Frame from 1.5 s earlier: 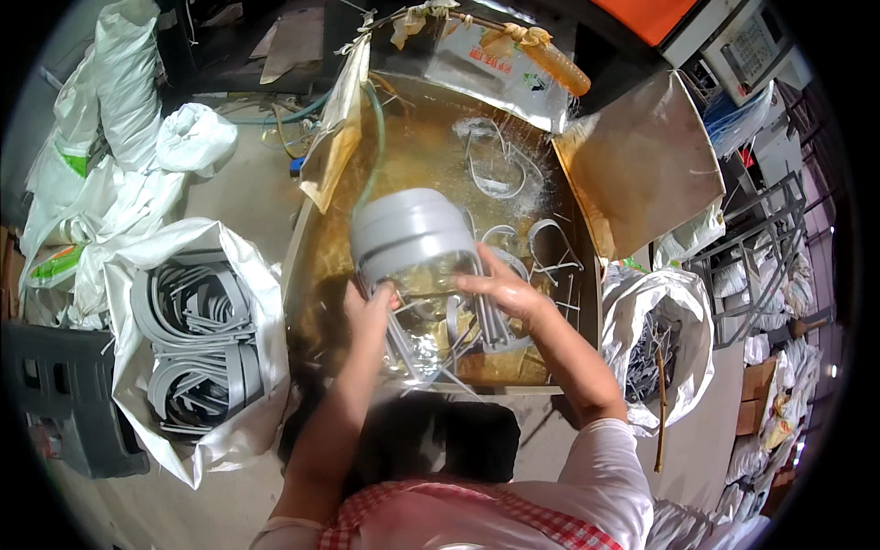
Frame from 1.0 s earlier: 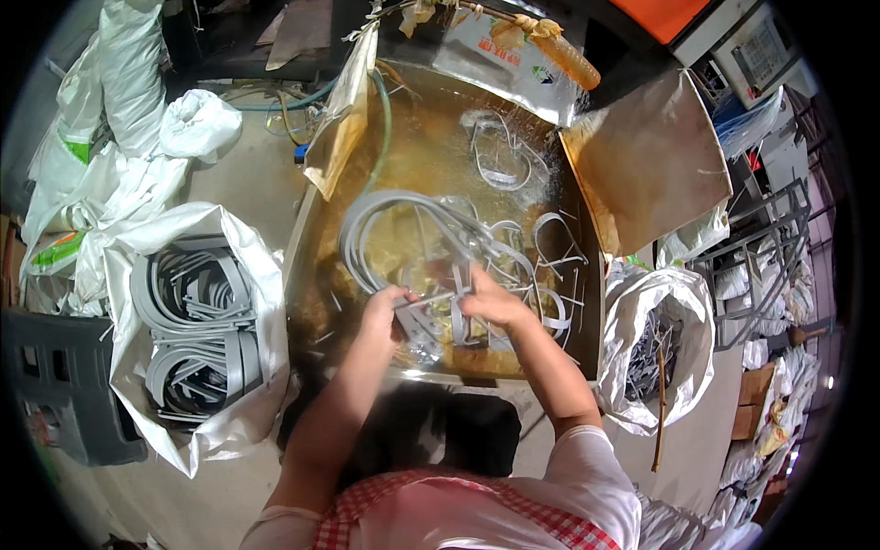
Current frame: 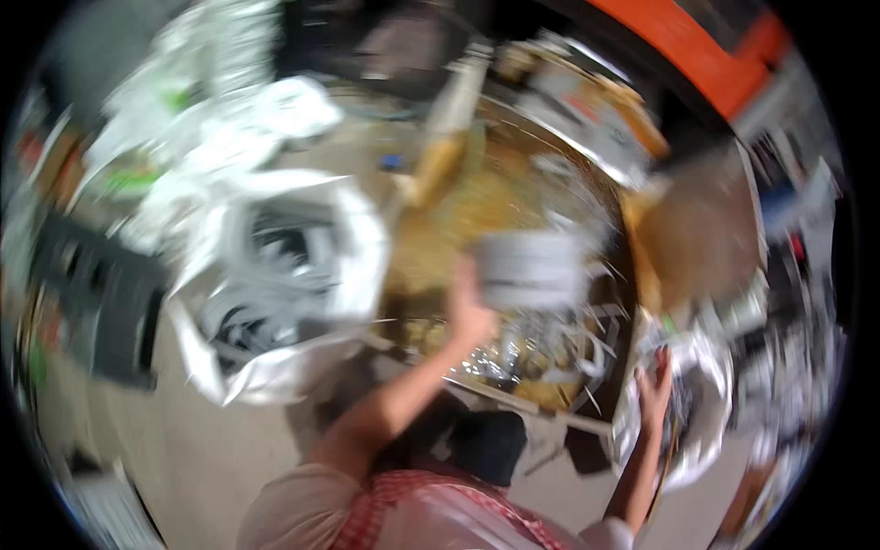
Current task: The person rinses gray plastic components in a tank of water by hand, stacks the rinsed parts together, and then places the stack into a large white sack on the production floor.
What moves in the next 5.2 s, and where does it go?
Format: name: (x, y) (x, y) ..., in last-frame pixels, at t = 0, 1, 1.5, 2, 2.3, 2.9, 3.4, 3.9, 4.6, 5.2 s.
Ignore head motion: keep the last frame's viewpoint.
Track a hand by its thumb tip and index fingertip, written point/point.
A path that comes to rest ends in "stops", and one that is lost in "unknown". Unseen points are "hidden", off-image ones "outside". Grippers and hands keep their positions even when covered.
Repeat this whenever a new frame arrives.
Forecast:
stack of gray U-shaped plastic handles: (529, 271) (300, 258) (282, 235) (280, 255) (282, 238) stops
stack of gray U-shaped plastic handles: hidden hidden hidden (466, 337) (478, 349) (470, 351) (489, 311) (496, 298) (461, 264) (480, 284)
left hand: (491, 301)/(464, 260) (277, 216)/(288, 200) (318, 203)/(309, 190) (272, 234)/(270, 222) (413, 317)/(415, 297) (453, 337)/(445, 339) (466, 306)/(468, 300) (451, 301)/(441, 288) (451, 283)/(446, 296) (461, 311)/(451, 310)
right hand: (639, 370)/(669, 345) (347, 196)/(351, 206) (347, 210)/(348, 220) (426, 308)/(430, 294) (489, 369)/(493, 361) (450, 335)/(457, 335) (480, 301)/(474, 294) (499, 290)/(490, 288) (510, 290)/(495, 295) (526, 269)/(511, 266)

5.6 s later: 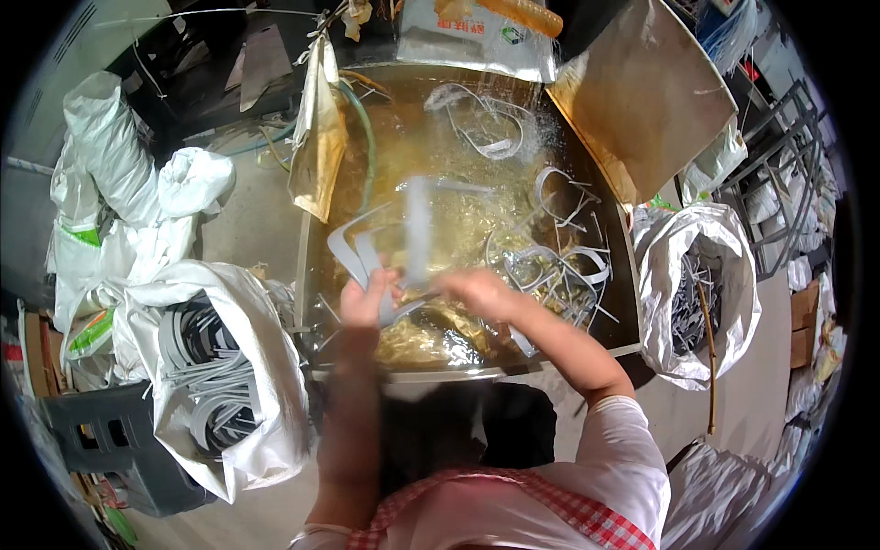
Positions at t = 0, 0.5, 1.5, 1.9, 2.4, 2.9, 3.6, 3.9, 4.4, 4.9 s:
stack of gray U-shaped plastic handles: (364, 261) (417, 292) (384, 238) (406, 250) (386, 268) (356, 249) stops
stack of gray U-shaped plastic handles: hidden hidden (519, 275) (519, 275) (537, 294) (502, 282) (483, 301) (479, 299) (440, 302) (395, 283)
gray U-shaped plastic handle: hidden hidden hidden hidden hidden (528, 262) (511, 262) (490, 269) (449, 274) (561, 206)
left hand: (384, 270)/(393, 267) (430, 345)/(439, 323) (375, 277)/(372, 276) (396, 269)/(384, 261) (421, 299)/(403, 275) (480, 290)/(470, 285) (483, 338)/(484, 324) (472, 345)/(471, 337) (460, 327)/(458, 322) (405, 291)/(411, 295)
right hand: (450, 299)/(437, 292) (434, 267)/(427, 238) (496, 313)/(491, 301) (711, 282)/(735, 260) (506, 349)/(522, 324) (504, 328)/(507, 309) (479, 273)/(492, 259) (477, 260)/(485, 254) (430, 279)/(431, 256) (562, 211)/(558, 211)

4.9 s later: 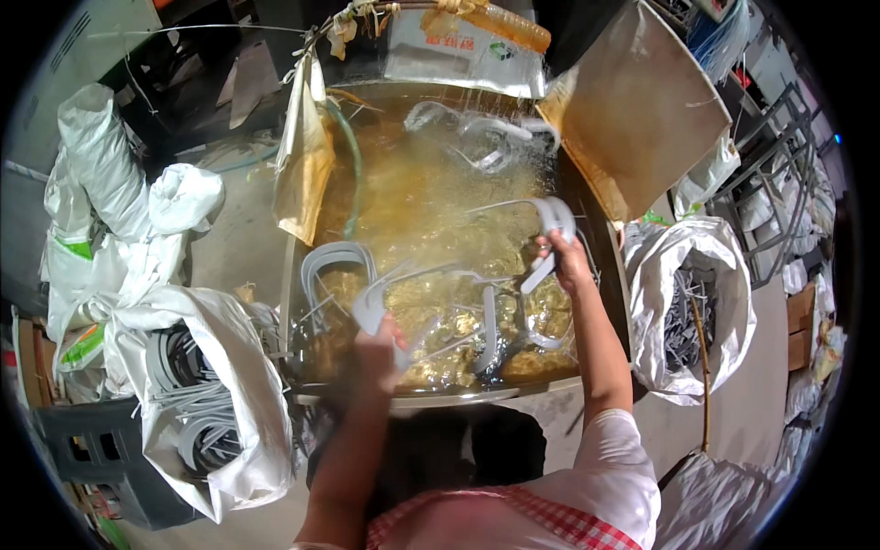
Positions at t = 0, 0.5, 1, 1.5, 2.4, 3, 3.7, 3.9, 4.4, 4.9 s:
stack of gray U-shaped plastic handles: (378, 309) (427, 301) (425, 279) (386, 304) (447, 320) (433, 309) (416, 322) (394, 327) (435, 347) (403, 318)
gray U-shaped plastic handle: (550, 227) (586, 190) (618, 212) (568, 208) (479, 323) hidden hidden hidden hidden hidden
left hand: (389, 317)/(395, 321) (458, 321)/(444, 315) (448, 321)/(439, 317) (422, 310)/(411, 290) (466, 336)/(470, 315) (452, 321)/(449, 300) (405, 308)/(426, 300) (405, 328)/(417, 312) (433, 376)/(451, 346) (410, 399)/(422, 350)
right hand: (550, 232)/(546, 232) (541, 235)/(544, 234) (646, 221)/(637, 217) (555, 249)/(552, 248) (491, 328)/(478, 305) (464, 311)/(478, 278) (457, 365)/(456, 356) (500, 317)/(508, 300) (444, 303)/(427, 281) (435, 311)/(405, 251)

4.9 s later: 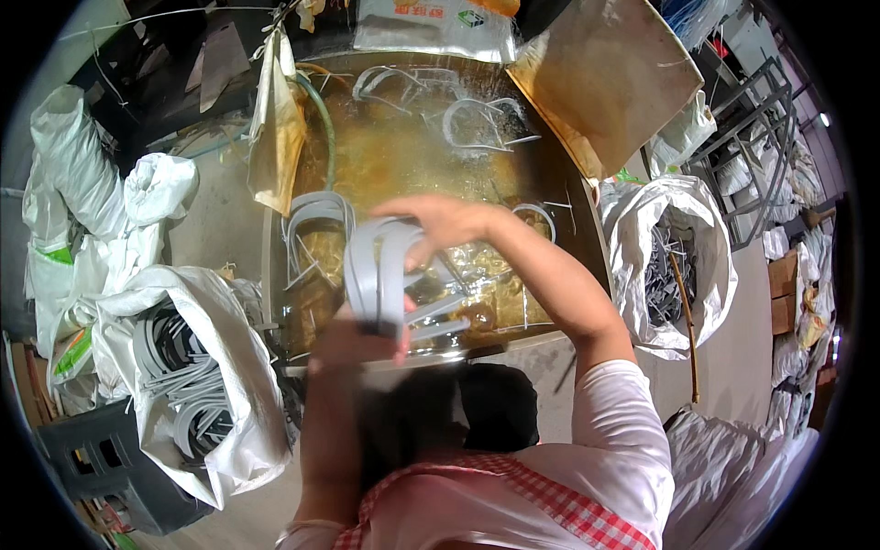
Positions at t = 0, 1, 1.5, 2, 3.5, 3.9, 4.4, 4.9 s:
stack of gray U-shaped plastic handles: (382, 271) (371, 265) (404, 298) (397, 296) (388, 293) stops
stack of gray U-shaped plastic handles: hidden hidden hidden hidden (483, 278) (486, 275) (460, 253) (467, 273)
gray U-shaped plastic handle: (533, 220) (533, 220) (519, 201) (537, 205) (537, 205) (537, 205) (546, 247) (532, 269)
left hand: (396, 355)/(404, 304) (368, 346)/(387, 307) (424, 341)/(423, 323) (423, 325)/(414, 307) (471, 301)/(469, 300) (460, 282)/(461, 280) (422, 296)/(413, 280) (457, 295)/(450, 286)
right hand: (414, 265)/(380, 209) (455, 264)/(449, 239) (517, 215)/(527, 223) (677, 239)/(695, 237) (489, 326)/(490, 298) (492, 280)/(490, 275) (504, 273)/(506, 267) (469, 290)/(464, 292)

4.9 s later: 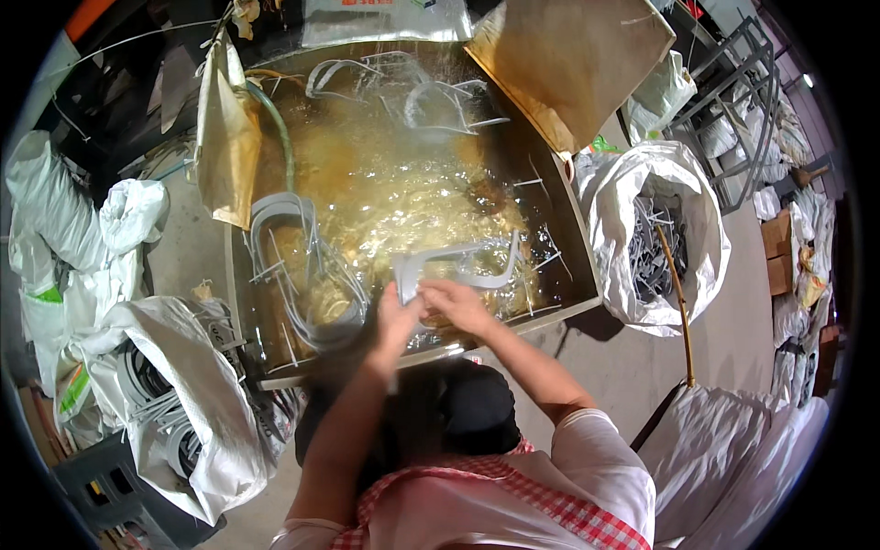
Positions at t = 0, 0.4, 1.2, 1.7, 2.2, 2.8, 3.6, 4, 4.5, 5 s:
stack of gray U-shaped plastic handles: (433, 268) (420, 278) (401, 277) (390, 265) (350, 257) (384, 248) (395, 302) (401, 245) (378, 221) (321, 220)
gray U-shaped plastic handle: (492, 264) (491, 253) (469, 251) (473, 259) (485, 245) (393, 222) hidden hidden hidden hidden
thin gray plastic sprues: hidden hidden hidden hidden hidden hidden hidden hidden (457, 309) (451, 285)
left hand: (424, 293)/(417, 284) (415, 293)/(416, 288) (403, 277)/(407, 272) (390, 300)/(387, 283) (350, 301)/(349, 286) (408, 283)/(399, 278) (412, 344)/(435, 301) (333, 260)/(321, 233) (375, 267)/(362, 256) (342, 270)/(330, 259)
right hand: (435, 286)/(433, 288) (469, 283)/(471, 261) (466, 275)/(474, 267) (470, 253)/(466, 267) (476, 235)/(470, 231) (438, 287)/(417, 277) (406, 261)/(376, 232) (424, 210)/(420, 204) (429, 208)/(431, 194) (468, 280)/(463, 279)

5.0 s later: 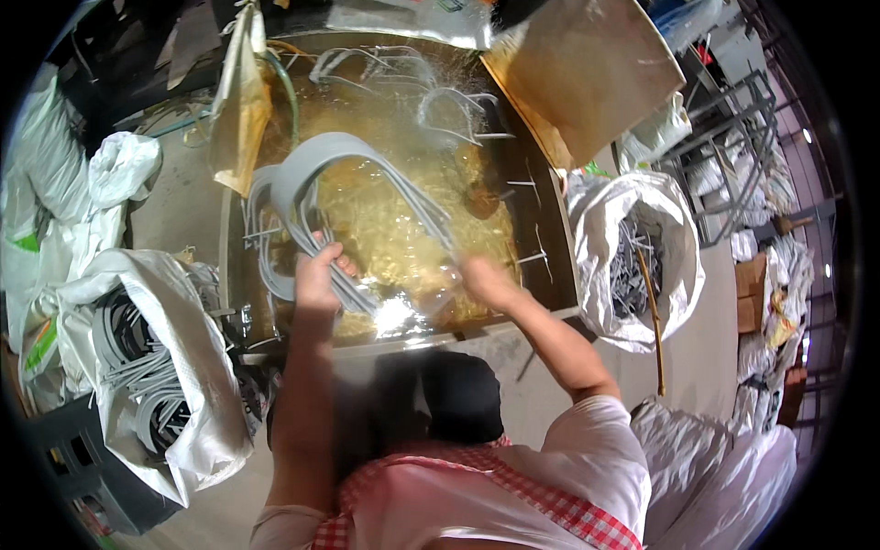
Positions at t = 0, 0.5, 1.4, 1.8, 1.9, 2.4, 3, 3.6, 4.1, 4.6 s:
stack of gray U-shaped plastic handles: (337, 192) (408, 204) (62, 434) (88, 384) (136, 397) (182, 426) (154, 485) (166, 404) (176, 430) (176, 430)
large white sack of gray handles: (157, 371) (157, 371) (157, 371) (179, 391) (170, 398) (150, 401) (169, 350) (149, 380) (152, 390) (152, 390)
left hand: (347, 246)/(334, 235) (371, 260)/(343, 237) unknown
right hand: (468, 271)/(463, 270) (616, 246)/(634, 224) (79, 379)/(76, 328) (263, 492)/(249, 484) (256, 502)/(245, 496) (239, 501)/(218, 494) (237, 461)/(226, 457) (221, 435)/(229, 403) (182, 420)/(171, 400) (383, 306)/(382, 298)

